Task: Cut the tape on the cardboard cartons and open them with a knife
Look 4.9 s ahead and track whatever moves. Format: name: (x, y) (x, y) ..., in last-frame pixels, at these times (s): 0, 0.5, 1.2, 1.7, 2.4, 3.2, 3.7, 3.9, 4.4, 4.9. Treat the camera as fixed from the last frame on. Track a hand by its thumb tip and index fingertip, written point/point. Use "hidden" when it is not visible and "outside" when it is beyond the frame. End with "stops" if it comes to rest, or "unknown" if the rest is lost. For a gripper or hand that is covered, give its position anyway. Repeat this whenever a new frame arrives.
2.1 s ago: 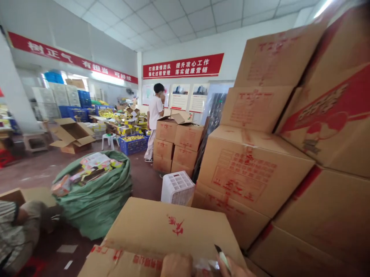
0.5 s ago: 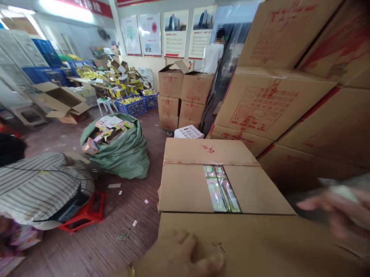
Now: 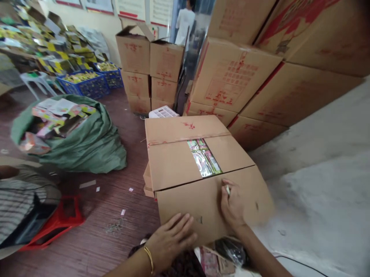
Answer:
small white-handled knife: (228, 189) (213, 157) (189, 168) (218, 140) (242, 127) (236, 126) (236, 115) (232, 119) stops
cardboard carton of green and pink packets: (199, 165) (197, 156) (201, 155) (202, 150) (202, 142) (200, 146) (200, 143) stops
left hand: (183, 245)/(197, 235) (172, 222)/(184, 220) (164, 139)/(162, 133) (194, 137)/(195, 126) (197, 124)/(200, 124) (227, 145)/(224, 138) (227, 146)/(224, 138) (226, 144)/(224, 136) (226, 144)/(225, 137) (222, 140)/(224, 136)
right hand: (225, 188)/(222, 187) (212, 153)/(209, 159) (191, 167)/(184, 161) (217, 139)/(210, 137) (242, 122)/(239, 123) (233, 122)/(231, 124) (233, 112)/(230, 116) (231, 113)/(226, 118) (228, 118)/(225, 117) (229, 118)/(228, 117)

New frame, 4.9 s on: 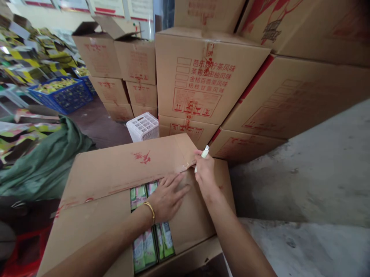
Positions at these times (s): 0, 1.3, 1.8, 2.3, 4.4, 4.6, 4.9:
small white-handled knife: (203, 156) (202, 165) (203, 164) (205, 164) (101, 246) (100, 250) (93, 243)
cardboard carton of green and pink packets: (142, 208) (143, 197) (147, 190) (152, 185) (123, 214) (105, 210) (90, 218)
left hand: (181, 197)/(188, 186) (155, 167)/(168, 164) (172, 165)/(174, 165) (176, 165)/(181, 163) (111, 185)/(126, 172) (81, 129)/(94, 128) (31, 166)/(52, 159)
right hand: (195, 156)/(195, 152) (198, 159)/(194, 157) (200, 158)/(196, 155) (201, 157)/(198, 156) (109, 233)/(95, 232) (108, 235)/(97, 234) (103, 231)/(89, 231)

